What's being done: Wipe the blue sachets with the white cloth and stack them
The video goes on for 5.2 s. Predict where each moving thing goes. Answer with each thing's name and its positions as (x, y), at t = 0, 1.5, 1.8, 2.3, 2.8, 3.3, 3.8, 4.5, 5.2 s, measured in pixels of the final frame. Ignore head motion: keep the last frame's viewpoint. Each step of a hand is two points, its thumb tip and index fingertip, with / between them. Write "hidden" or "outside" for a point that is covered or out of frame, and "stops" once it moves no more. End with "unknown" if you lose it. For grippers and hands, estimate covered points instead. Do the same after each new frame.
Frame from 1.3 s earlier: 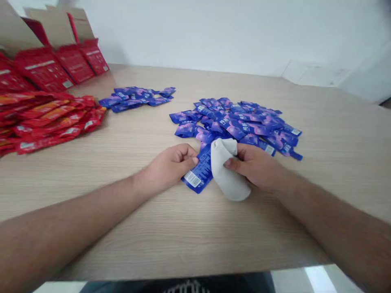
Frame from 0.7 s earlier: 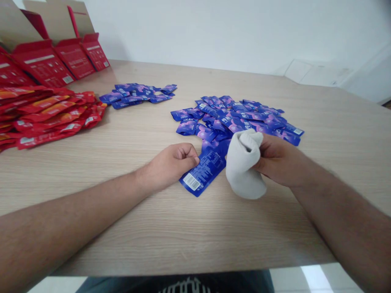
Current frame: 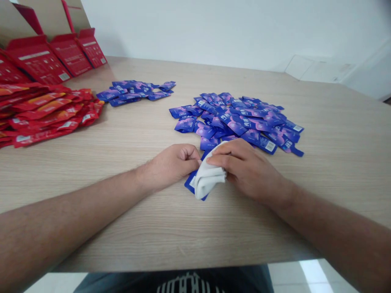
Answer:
white cloth: (208, 175) (204, 197) (203, 197) (209, 180) (205, 195) (207, 185) (204, 191) (208, 182) (207, 182)
right hand: (220, 170)/(208, 167) (215, 184)/(204, 185) (215, 183)/(203, 184) (218, 173)/(207, 172) (216, 182)/(205, 182) (218, 174)/(206, 174) (216, 177)/(204, 177) (219, 174)/(206, 173) (218, 173)/(207, 172)

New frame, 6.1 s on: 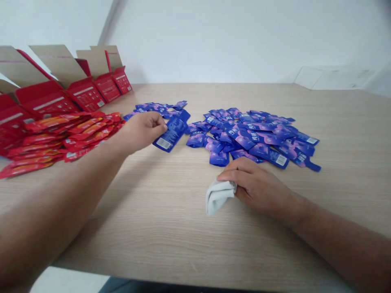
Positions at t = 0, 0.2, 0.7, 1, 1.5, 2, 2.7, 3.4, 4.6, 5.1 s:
white cloth: (219, 196) (219, 197) (217, 198) (217, 197) (217, 198) (223, 198) (216, 186) (216, 191) (210, 202) (210, 209)
blue sachet: (171, 133) (156, 126) stops
blue sachet: (199, 128) (199, 128) (199, 128) (199, 128) (190, 126) (207, 167) (202, 191) stops
left hand: (167, 129)/(163, 131) (150, 122)/(149, 118) (189, 138)/(188, 137) (188, 124)/(187, 117) (188, 127)/(182, 125) (201, 155)/(196, 160) (211, 178)/(210, 180) stops
right hand: (233, 184)/(219, 180) (231, 184)/(218, 182) (229, 184)/(218, 182) (229, 183)/(217, 182) (228, 184)/(217, 183) (234, 189)/(222, 186) (226, 183)/(215, 180) (223, 185)/(214, 183) (220, 190)/(211, 188) (220, 192)/(212, 190)

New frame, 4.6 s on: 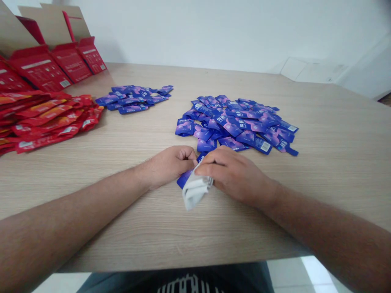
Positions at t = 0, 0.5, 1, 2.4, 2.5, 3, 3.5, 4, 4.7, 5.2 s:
white cloth: (196, 190) (196, 197) (200, 181) (195, 199) (196, 190) (194, 200) (200, 179) (196, 187) (200, 175) (217, 158)
blue sachet: (186, 178) (187, 179) (186, 181) (187, 180) (185, 179) (187, 179) (185, 182) (185, 179) (187, 182) (189, 162)
left hand: (197, 168)/(195, 169) (198, 168)/(196, 170) (196, 168)/(196, 169) (197, 169)/(196, 171) (197, 169)/(196, 170) (197, 169)/(196, 171) (197, 168)/(195, 170) (197, 169)/(195, 171) (197, 168)/(195, 170) (187, 155)/(184, 158)
right hand: (207, 178)/(198, 176) (207, 180)/(198, 178) (209, 174)/(199, 170) (206, 179)/(198, 178) (207, 177)/(199, 174) (207, 178)/(199, 176) (208, 174)/(200, 171) (207, 176)/(200, 173) (210, 170)/(201, 168) (227, 153)/(221, 148)

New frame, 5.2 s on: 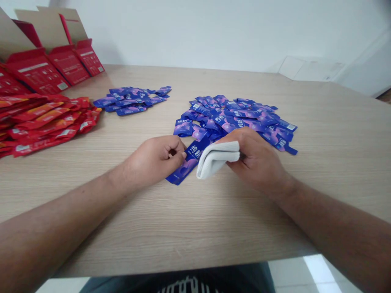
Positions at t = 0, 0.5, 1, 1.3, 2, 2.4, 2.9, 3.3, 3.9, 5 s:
white cloth: (215, 158) (229, 142) (221, 153) (207, 174) (198, 179) (194, 191) (197, 181) (193, 199) (190, 206) (194, 187)
blue sachet: (187, 163) (190, 174) (186, 177) (188, 179) (184, 183) (183, 181) (183, 182) (185, 180) (185, 180) (181, 183)
left hand: (185, 156)/(183, 159) (189, 177)/(188, 169) (187, 167)/(182, 169) (191, 164)/(187, 170) (192, 167)/(191, 172) stops
right hand: (225, 153)/(219, 148) (230, 145)/(230, 136) (226, 151)/(222, 145) (218, 166)/(206, 162) (205, 174)/(196, 172) (204, 179)/(195, 178) (204, 175)/(196, 172) (203, 181)/(194, 179) (200, 184)/(192, 182) (203, 178)/(194, 174)

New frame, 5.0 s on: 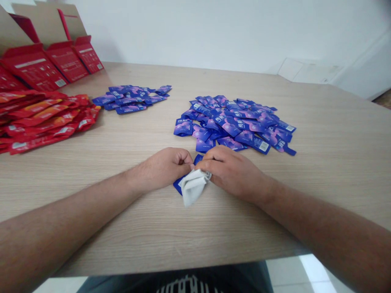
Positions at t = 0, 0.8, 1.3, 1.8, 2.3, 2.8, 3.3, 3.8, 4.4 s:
white cloth: (194, 186) (188, 205) (200, 173) (204, 174) (203, 177) (203, 178) (202, 177) (204, 187) (196, 186)
blue sachet: (181, 182) (186, 179) (185, 184) (121, 99) stops
blue sachet: (183, 128) (183, 128) (183, 128) (183, 128) (183, 128) (187, 129) (172, 131) (188, 181) (183, 180)
left hand: (193, 169)/(191, 174) (193, 170)/(190, 175) (192, 167)/(188, 171) (116, 105)/(113, 101) (163, 130)/(163, 129) (192, 125)/(177, 114) (175, 129)/(169, 129) (198, 163)/(195, 166) (198, 164)/(196, 168)
right hand: (203, 177)/(194, 173) (201, 183)/(193, 180) (212, 165)/(204, 160) (217, 166)/(207, 162) (216, 168)/(206, 164) (213, 167)/(204, 165) (214, 167)/(204, 165) (218, 172)/(206, 171) (210, 174)/(199, 172)

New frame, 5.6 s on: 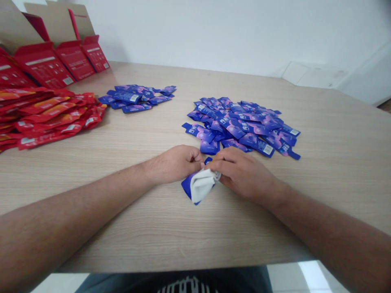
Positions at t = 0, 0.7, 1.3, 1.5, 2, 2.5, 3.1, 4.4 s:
white cloth: (203, 185) (202, 186) (203, 183) (199, 192) (196, 201) (205, 179) (204, 182) (211, 168)
blue sachet: (189, 184) (187, 185) (188, 185) (187, 183) (188, 182) (191, 186) (190, 187) (198, 189)
right hand: (212, 177)/(201, 174) (213, 176)/(203, 173) (213, 176)/(203, 172) (212, 179)/(202, 176) (212, 180)/(202, 178) (215, 175)/(205, 171) (214, 176)/(204, 172) (221, 166)/(213, 160)

